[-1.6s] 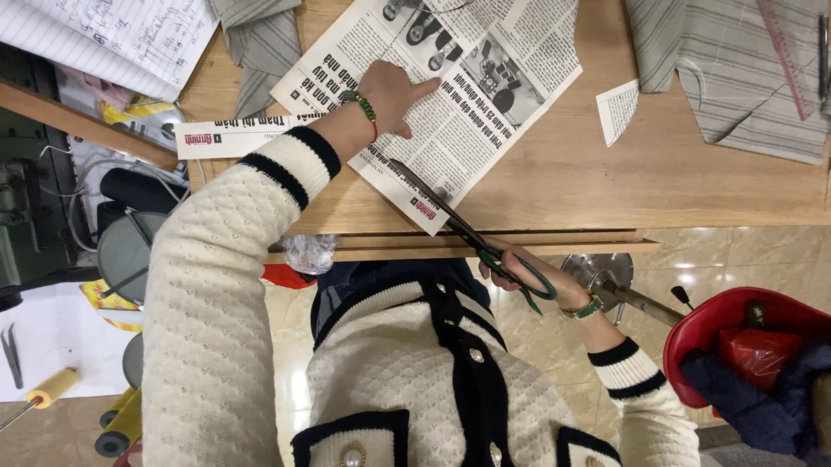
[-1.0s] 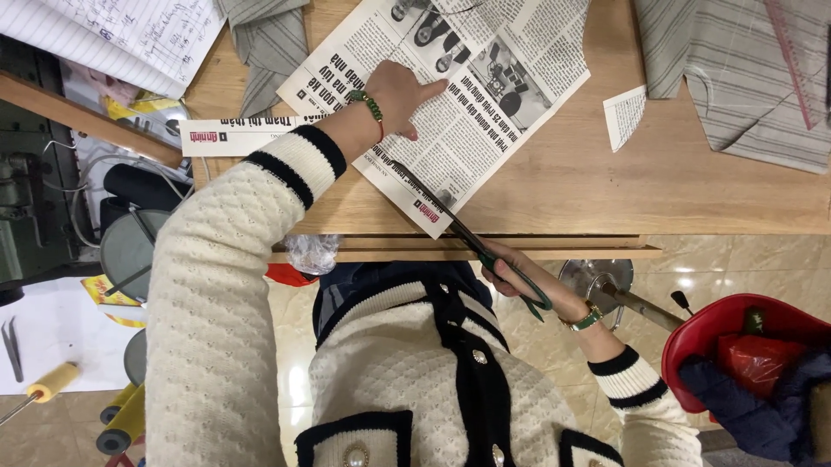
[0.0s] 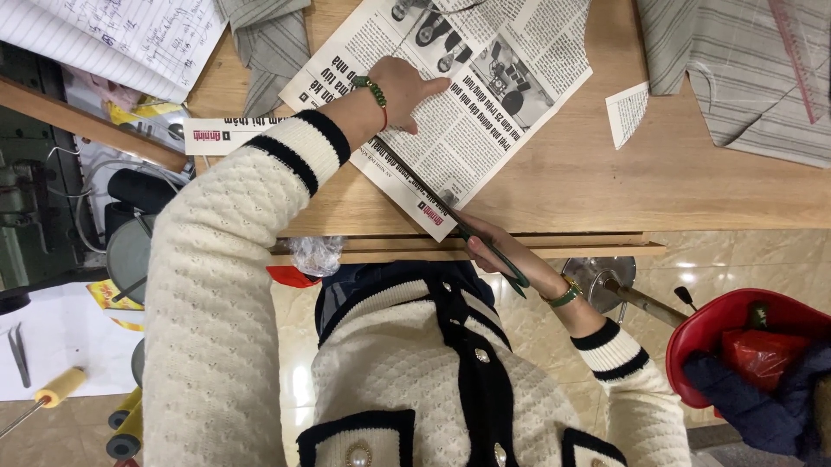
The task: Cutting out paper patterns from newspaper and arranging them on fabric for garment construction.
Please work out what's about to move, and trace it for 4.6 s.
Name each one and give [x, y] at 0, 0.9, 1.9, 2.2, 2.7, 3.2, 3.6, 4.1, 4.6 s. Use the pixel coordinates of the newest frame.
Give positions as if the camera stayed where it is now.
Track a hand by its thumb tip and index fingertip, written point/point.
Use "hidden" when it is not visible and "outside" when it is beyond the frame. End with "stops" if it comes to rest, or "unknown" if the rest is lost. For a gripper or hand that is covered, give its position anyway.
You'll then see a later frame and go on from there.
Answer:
large green-handled scissors: [454, 221] [443, 208] [626, 152] [684, 104] stops
newspaper pattern piece with bell photo: [483, 113] [480, 111] [477, 77] [477, 77] [477, 77] [490, 76] [557, 54] outside outside
newspaper pattern piece with portrait and phone photos: hidden hidden hidden hidden hidden hidden [516, 62] [612, 33] [463, 110]
newspaper offcut with masthead strips: [325, 78] [325, 78] [324, 51] [325, 48] [336, 39] outside outside outside outside
left hand: [415, 141]/[447, 82] [415, 141]/[446, 84] [410, 101]/[383, 43] [394, 67]/[365, 19] [341, 49]/[313, 15] outside outside [526, 66]/outside [411, 127]/[387, 106]
right hand: [466, 240]/[445, 209] [443, 220]/[430, 191] [609, 187]/[643, 144] [661, 138]/[707, 100] [639, 98]/[663, 63] [566, 47]/[588, 44] [653, 8]/[663, 8] outside [518, 129]/[550, 55]

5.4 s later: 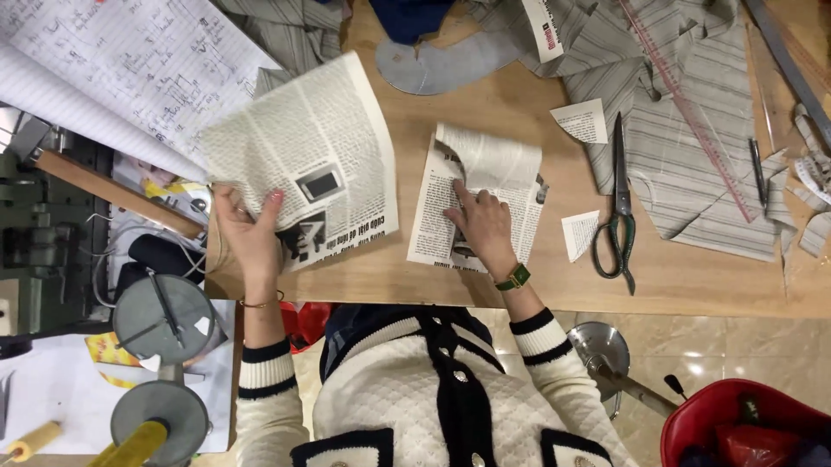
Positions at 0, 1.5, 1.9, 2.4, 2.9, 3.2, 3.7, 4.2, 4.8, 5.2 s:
newspaper pattern piece with bell photo: [480, 197] [508, 166] [506, 171] [514, 162] [518, 152] stops
newspaper pattern piece with portrait and phone photos: [305, 162] [402, 178] [406, 170] [410, 139] [407, 133] [402, 133] stops
left hand: [277, 190]/[237, 178] [440, 221]/[434, 181] [439, 228]/[430, 180] [439, 196]/[436, 154] [436, 201]/[452, 191] [445, 213]/[455, 196] [443, 217]/[452, 199] [442, 216]/[453, 198] [444, 232]/[451, 200] [446, 230]/[452, 197]
right hand: [445, 210]/[457, 185] [468, 155]/[464, 133] [465, 108]/[483, 65] [474, 183]/[484, 149] [482, 179]/[486, 150] [481, 179]/[482, 155] [482, 178]/[484, 156] [483, 175]/[484, 155] [483, 175]/[484, 155] [528, 181]/[536, 157]

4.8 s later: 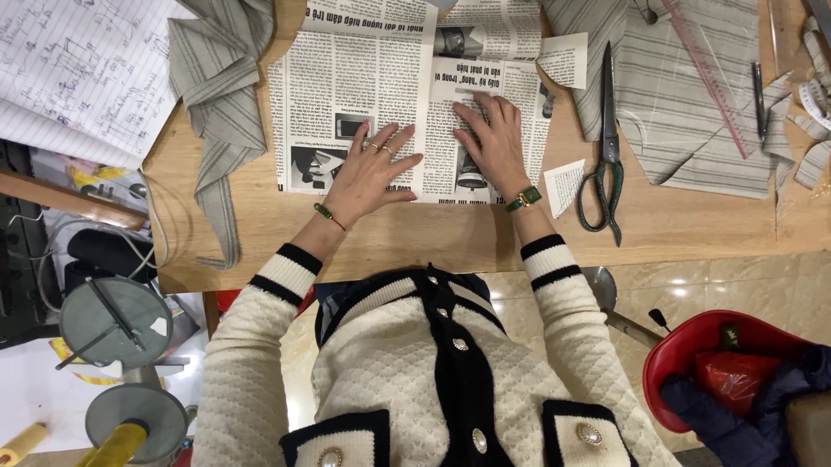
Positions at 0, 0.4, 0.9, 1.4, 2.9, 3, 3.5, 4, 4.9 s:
dark wooden block: hidden hidden hidden hidden [460, 44] [411, 83] [379, 84] [396, 84] [384, 93]
right hand: [453, 129]/[453, 105] [504, 132]/[511, 104] [596, 84]/[613, 57] outside [502, 92]/[537, 28] [457, 122]/[477, 64] [427, 119]/[440, 61] [463, 117]/[484, 64] [673, 157]/[709, 139]

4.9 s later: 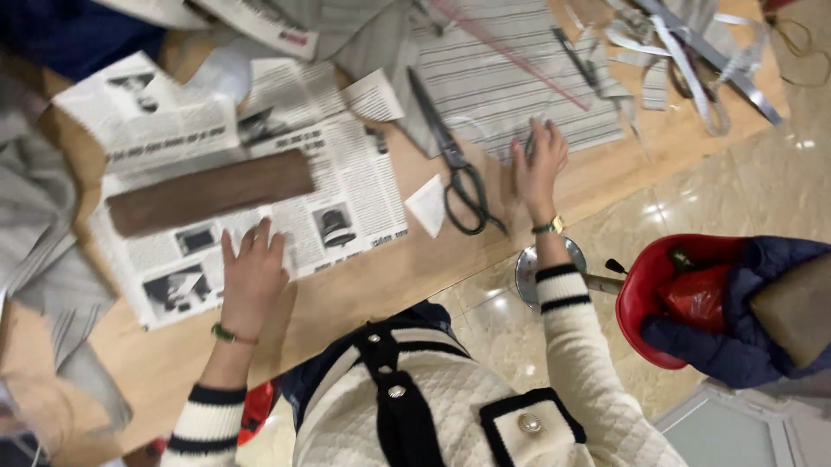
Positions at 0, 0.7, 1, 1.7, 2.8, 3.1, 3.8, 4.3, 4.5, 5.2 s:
white measuring tape: [675, 58] hidden hidden [407, 298] [274, 293] [236, 317] [237, 328] [240, 332] [238, 335] [269, 303]
left hand: [278, 271]/[277, 240] [284, 290]/[272, 251] [289, 254]/[288, 233] [319, 285]/[313, 251] [169, 348]/[167, 338] [167, 350]/[126, 336] [141, 361]/[86, 358] [141, 361]/[85, 360] [142, 360]/[81, 359] [158, 334]/[150, 339]
right hand: [513, 144]/[531, 119] [527, 16]/outside outside [358, 277]/[340, 259] [278, 271]/[255, 263] [173, 342]/[168, 338] [155, 342]/[153, 344] [153, 344]/[153, 345] [149, 347]/[151, 346] [183, 339]/[183, 336]

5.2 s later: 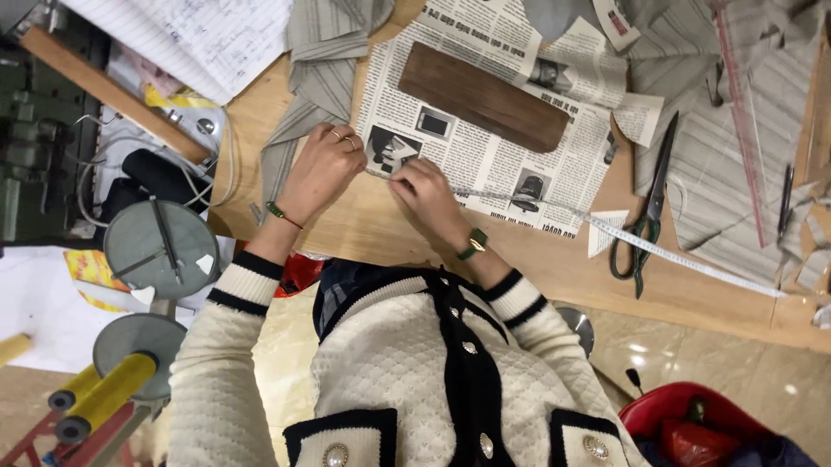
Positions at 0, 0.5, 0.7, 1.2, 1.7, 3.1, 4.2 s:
white measuring tape: [587, 217] [589, 218] [585, 215] [568, 215] [569, 216] [602, 229] [622, 237]
left hand: [365, 167]/[358, 166] [390, 192]/[394, 160] [372, 182]/[365, 151] [337, 166]/[333, 152] [351, 174]/[348, 157] [369, 165]/[371, 163] [465, 201]/[461, 200]
right hand: [390, 185]/[393, 183] [392, 200]/[393, 180] [383, 187]/[383, 181] [364, 169]/[369, 171] [364, 172]/[369, 174] [467, 207]/[467, 207] [550, 233]/[550, 231]

